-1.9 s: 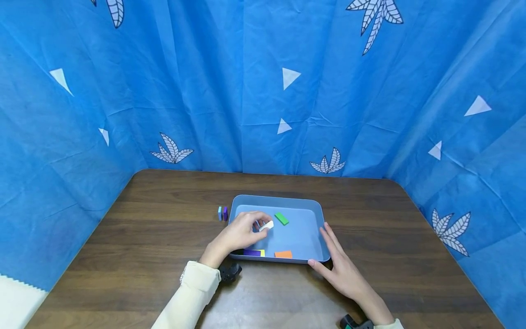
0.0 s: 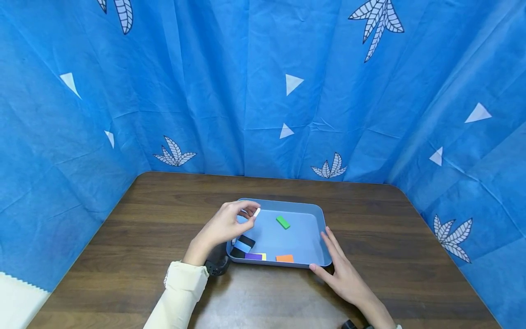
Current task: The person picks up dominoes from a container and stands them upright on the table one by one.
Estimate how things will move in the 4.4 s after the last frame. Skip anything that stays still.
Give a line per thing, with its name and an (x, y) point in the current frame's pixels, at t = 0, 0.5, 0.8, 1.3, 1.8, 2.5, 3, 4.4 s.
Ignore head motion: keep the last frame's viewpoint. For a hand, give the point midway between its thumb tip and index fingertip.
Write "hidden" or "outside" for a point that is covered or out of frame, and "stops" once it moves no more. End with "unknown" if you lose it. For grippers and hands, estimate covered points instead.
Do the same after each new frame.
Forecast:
white domino: (256, 213) (250, 210) (246, 209) (236, 204) (226, 202) (217, 202) (214, 206) (216, 215)
left hand: (256, 217) (251, 214) (246, 212) (236, 207) (226, 203) (215, 202) (213, 206) (215, 217)

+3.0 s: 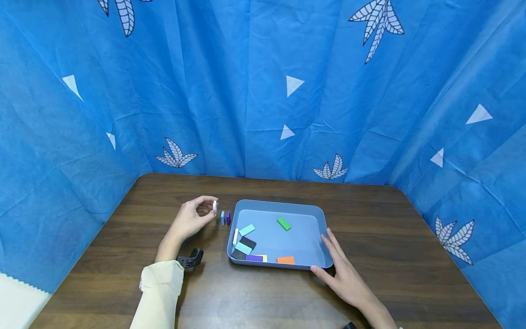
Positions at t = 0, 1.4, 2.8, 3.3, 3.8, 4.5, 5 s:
white domino: (215, 207) (216, 217) stops
left hand: (214, 208) (215, 218) (217, 217) (214, 212) (213, 204) (227, 203) (238, 209)

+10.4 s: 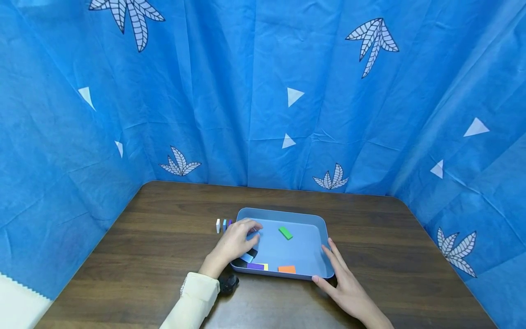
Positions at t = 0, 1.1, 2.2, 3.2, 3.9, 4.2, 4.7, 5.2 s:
light blue domino: (251, 236) (249, 233) (245, 226) (241, 217) (234, 216) (230, 214) (224, 212) (219, 210)
left hand: (260, 234) (259, 233) (252, 228) (243, 221) (235, 216) (230, 214) (224, 210) (218, 208)

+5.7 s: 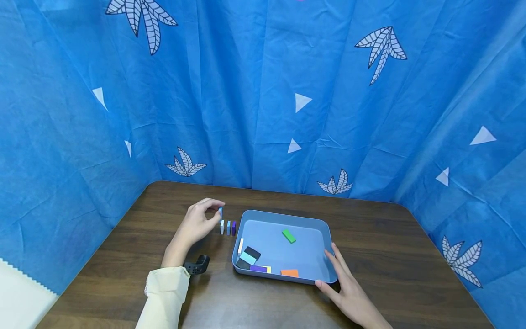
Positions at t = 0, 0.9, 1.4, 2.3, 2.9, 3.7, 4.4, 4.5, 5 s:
light blue domino: (220, 212) (216, 217) (216, 223) stops
left hand: (219, 210) (215, 215) (214, 220) (215, 222) (214, 222) (223, 214) (234, 216) (235, 216) (244, 222)

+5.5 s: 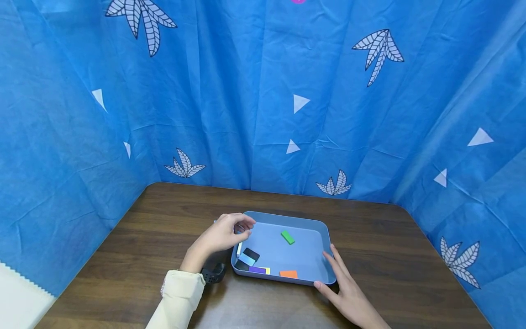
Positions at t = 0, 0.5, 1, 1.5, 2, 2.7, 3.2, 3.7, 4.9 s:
left hand: (252, 231) (255, 241) (260, 251) (263, 260) (261, 268) stops

